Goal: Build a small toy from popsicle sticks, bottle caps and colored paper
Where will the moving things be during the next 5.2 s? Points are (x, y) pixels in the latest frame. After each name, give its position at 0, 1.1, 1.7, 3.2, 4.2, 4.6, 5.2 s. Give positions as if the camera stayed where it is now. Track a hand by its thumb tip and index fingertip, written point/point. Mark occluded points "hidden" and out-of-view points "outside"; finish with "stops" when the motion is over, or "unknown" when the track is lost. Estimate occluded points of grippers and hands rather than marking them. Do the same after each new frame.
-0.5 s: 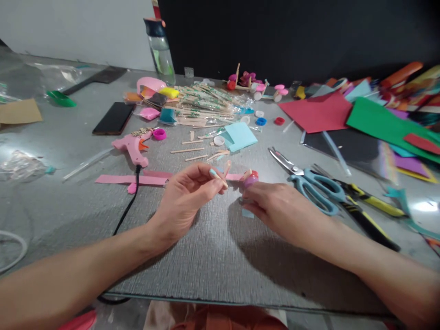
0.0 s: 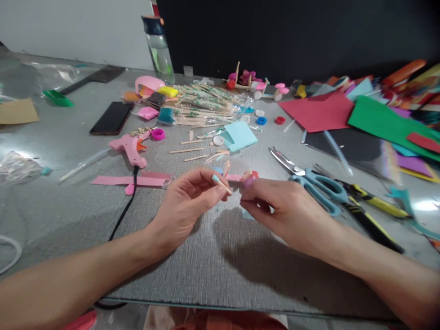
short wooden stick with light blue tip: (222, 184) (187, 147) (227, 185) (228, 190) stops
left hand: (227, 188)/(226, 188) (197, 145)/(189, 154) (235, 189)/(232, 185) (235, 195)/(232, 191) (236, 195)/(236, 195) stops
right hand: (246, 201)/(249, 210) (186, 236)/(187, 242) (243, 193)/(243, 194) (242, 198)/(243, 199) (240, 197)/(241, 203) (243, 193)/(243, 205) (239, 197)/(243, 205)

